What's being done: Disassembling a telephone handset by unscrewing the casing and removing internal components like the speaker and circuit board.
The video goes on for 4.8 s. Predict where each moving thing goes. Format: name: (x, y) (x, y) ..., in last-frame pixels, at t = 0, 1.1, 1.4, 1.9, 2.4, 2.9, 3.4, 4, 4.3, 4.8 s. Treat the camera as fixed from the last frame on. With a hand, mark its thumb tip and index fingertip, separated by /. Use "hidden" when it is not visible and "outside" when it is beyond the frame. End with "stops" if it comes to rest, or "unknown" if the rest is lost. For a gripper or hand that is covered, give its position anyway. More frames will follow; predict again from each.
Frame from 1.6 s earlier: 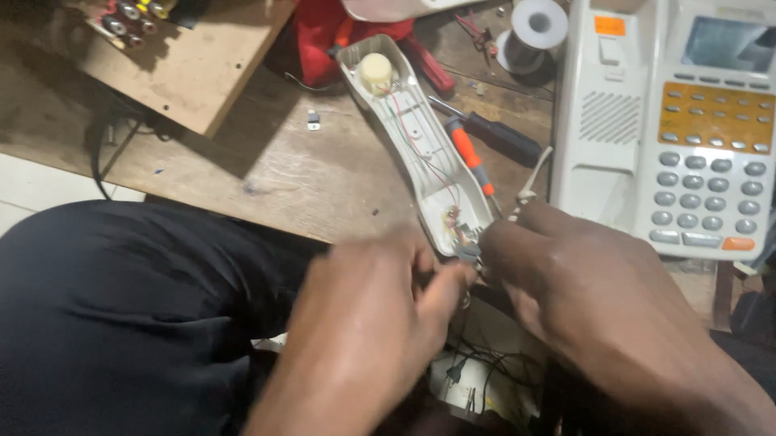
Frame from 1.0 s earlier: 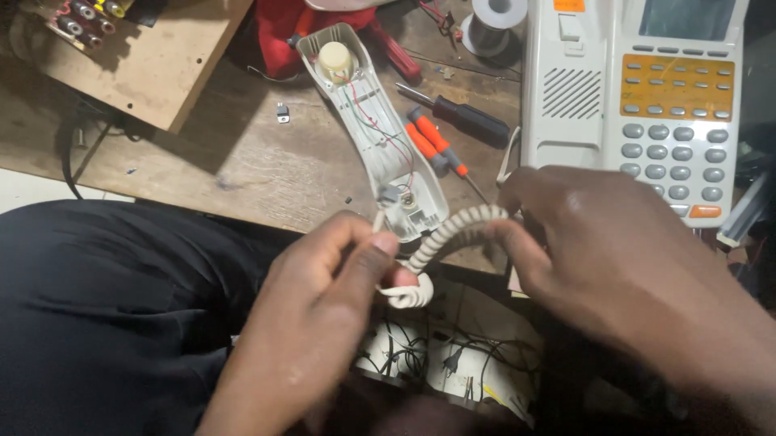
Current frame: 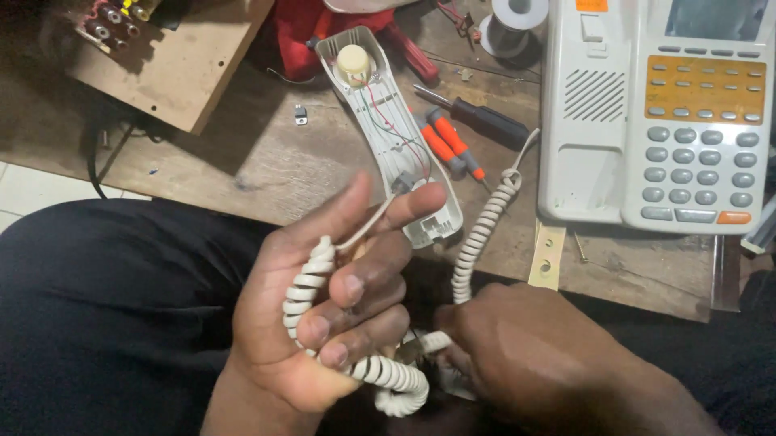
coiled white telephone cord: (403, 375) (505, 219) (490, 236) (515, 299) (517, 177) (492, 232) (492, 287) (493, 232) (492, 291) (497, 294)
left hand: (361, 186)/(437, 201) (402, 213)/(432, 231) (384, 209)/(428, 225) (432, 209)/(474, 249) (409, 213)/(409, 227) (413, 230)/(404, 147) (415, 231)/(406, 150) stops
right hand: (444, 353)/(470, 363) (421, 299)/(432, 278) (441, 297)/(448, 234) (464, 293)/(452, 234) (466, 241)/(468, 229) (464, 230)/(457, 209) (469, 230)/(465, 215) (469, 225)/(460, 214) (466, 230)/(453, 207) (472, 220)/(452, 205)

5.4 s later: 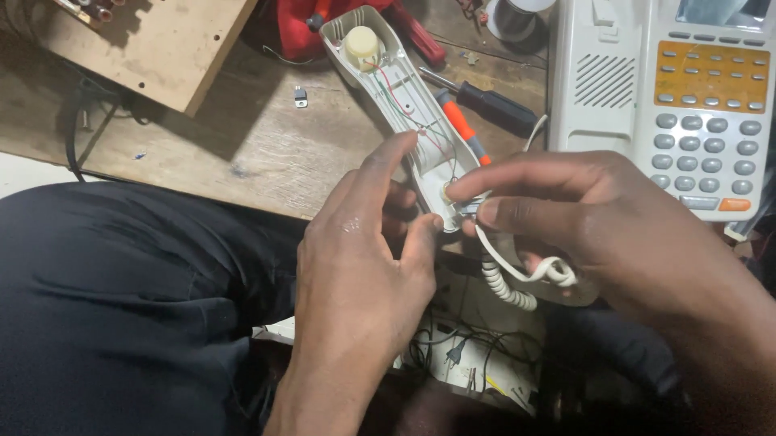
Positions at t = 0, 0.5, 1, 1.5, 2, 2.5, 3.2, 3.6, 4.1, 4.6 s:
open white handset casing: (405, 117) (404, 119) (410, 120) (425, 116) (420, 113) (414, 112) (410, 114) (413, 113) (421, 115) (427, 116)
coiled white telephone cord: (515, 279) (507, 275) (513, 274) (521, 272) (507, 277) (481, 282) (482, 281) (484, 282) (489, 289) (522, 273)
left hand: (428, 226)/(416, 138) (428, 226)/(415, 141) (433, 230)/(420, 142) (443, 230)/(428, 138) (441, 229)/(422, 138) (439, 226)/(423, 138) (439, 226)/(422, 137) (442, 225)/(422, 136) (443, 226)/(425, 136) (461, 220)/(428, 135)
right hand: (483, 210)/(454, 198) (489, 223)/(462, 224) (499, 212)/(468, 211) (524, 206)/(497, 183) (509, 224)/(491, 217) (495, 216)/(481, 202) (492, 227)/(468, 204) (495, 227)/(468, 201) (494, 232)/(483, 224) (534, 222)/(462, 205)

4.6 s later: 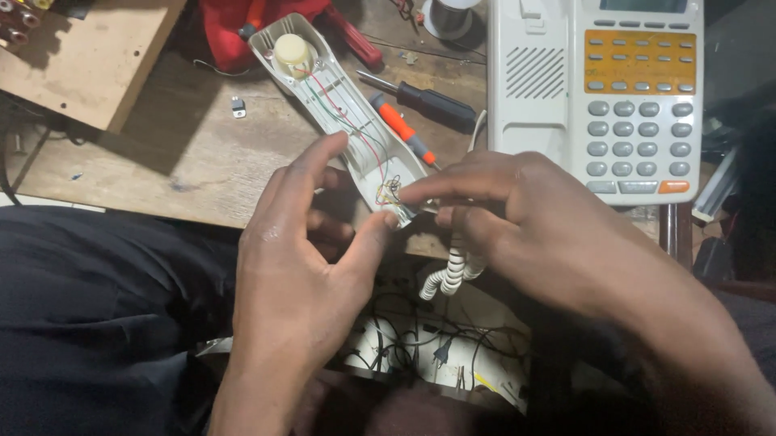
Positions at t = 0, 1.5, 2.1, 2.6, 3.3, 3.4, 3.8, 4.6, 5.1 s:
open white handset casing: (341, 119) (332, 118) (332, 118) (332, 114) (332, 115) (331, 114) (333, 115) (340, 122) (335, 134)
coiled white telephone cord: (453, 269) (435, 264) (428, 272) (438, 263) (435, 263) (436, 263) (429, 267) (438, 257) (433, 268)
left hand: (387, 220)/(350, 137) (383, 207)/(338, 142) (370, 208)/(334, 147) (366, 208)/(327, 150) (371, 208)/(335, 145) (371, 208)/(335, 147) (373, 208)/(334, 145) (371, 220)/(300, 149) (372, 217)/(376, 173)
right hand: (460, 217)/(395, 205) (448, 207)/(425, 182) (424, 227)/(424, 200) (443, 222)/(414, 202) (438, 213)/(421, 222) (441, 209)/(424, 226) (426, 221)/(423, 221) (438, 202)/(417, 199) (428, 221)/(433, 214)

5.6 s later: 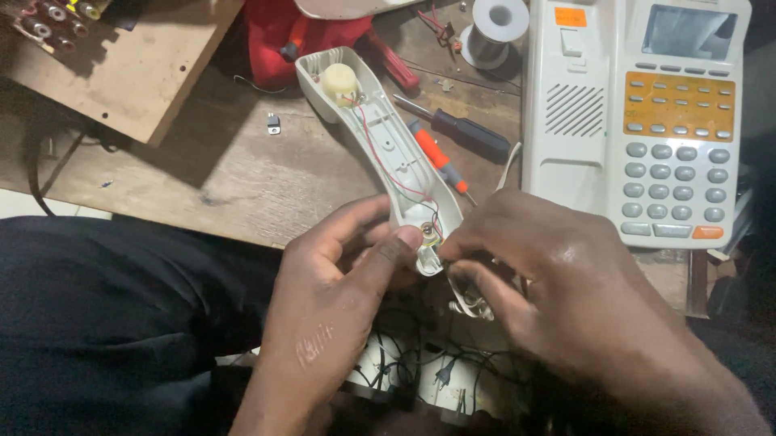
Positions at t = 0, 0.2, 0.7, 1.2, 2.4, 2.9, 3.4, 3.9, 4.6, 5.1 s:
coiled white telephone cord: (470, 300) (462, 300) (466, 299) (467, 302) (435, 301) (407, 308) (417, 293) (450, 301) (442, 304) (449, 303)
right hand: (454, 264)/(449, 257) (453, 274)/(433, 251) (470, 270)/(455, 251) (463, 269)/(452, 260) (452, 243)/(428, 222) (452, 250)/(470, 254) (464, 280)/(455, 266) (466, 269)/(449, 249) (452, 256)/(449, 244) (451, 261)/(419, 237)

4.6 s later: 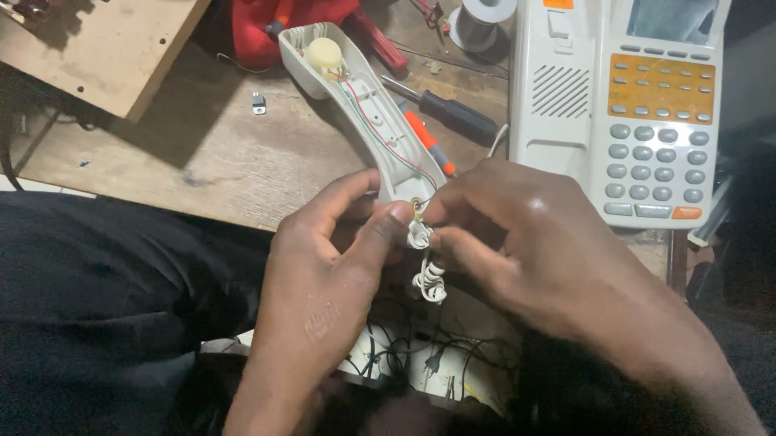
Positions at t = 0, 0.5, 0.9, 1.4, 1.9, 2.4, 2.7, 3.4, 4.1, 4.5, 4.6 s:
open white handset casing: (369, 133) (361, 132) (357, 130) (345, 120) (338, 116) (343, 117) stops
coiled white telephone cord: (429, 281) (435, 277) (421, 283) (436, 267) (423, 280) (420, 283) (476, 189) (429, 282) stops
left hand: (404, 207)/(401, 181) (391, 199)/(405, 172) (398, 214)/(389, 171) (385, 195)/(383, 156) (392, 206)/(381, 168) (398, 202)/(395, 172) (395, 206)/(385, 165) (386, 193)/(398, 162) (396, 199)/(399, 162) (389, 206)/(402, 165) (383, 204)/(405, 161)
right hand: (438, 233)/(436, 222) (437, 235)/(405, 212) (422, 261)/(445, 266) (435, 259)/(445, 277) (419, 247)/(425, 262) (422, 237)/(417, 251) (416, 242)/(412, 248) (415, 204)/(412, 248) (414, 204)/(438, 209) (430, 218)/(396, 197) (434, 219)/(401, 198)

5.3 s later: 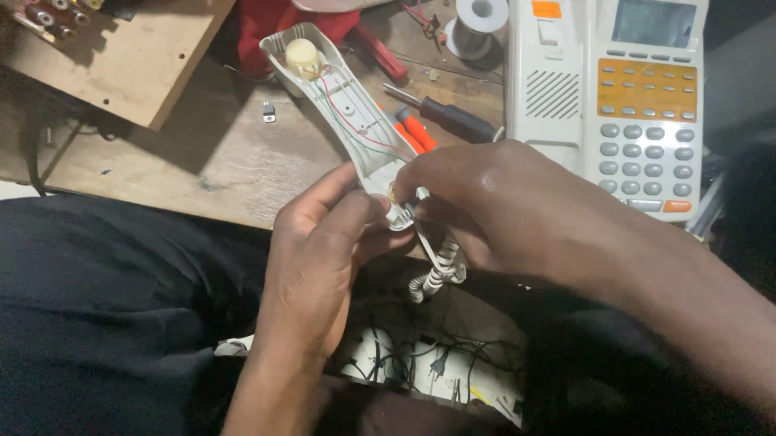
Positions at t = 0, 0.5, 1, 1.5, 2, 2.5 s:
open white handset casing: (348, 125) (350, 125) (350, 117) (361, 109) (379, 101) (388, 114)
left hand: (378, 204)/(406, 173) (384, 199)/(409, 165) (383, 193)/(411, 160) (390, 195)/(399, 152) (395, 197)/(374, 151) (382, 195)/(378, 154)
right hand: (459, 226)/(401, 202) (433, 200)/(399, 202) (441, 188)/(409, 208) (425, 200)/(423, 217) (426, 210)/(430, 222) (418, 214)/(408, 210)

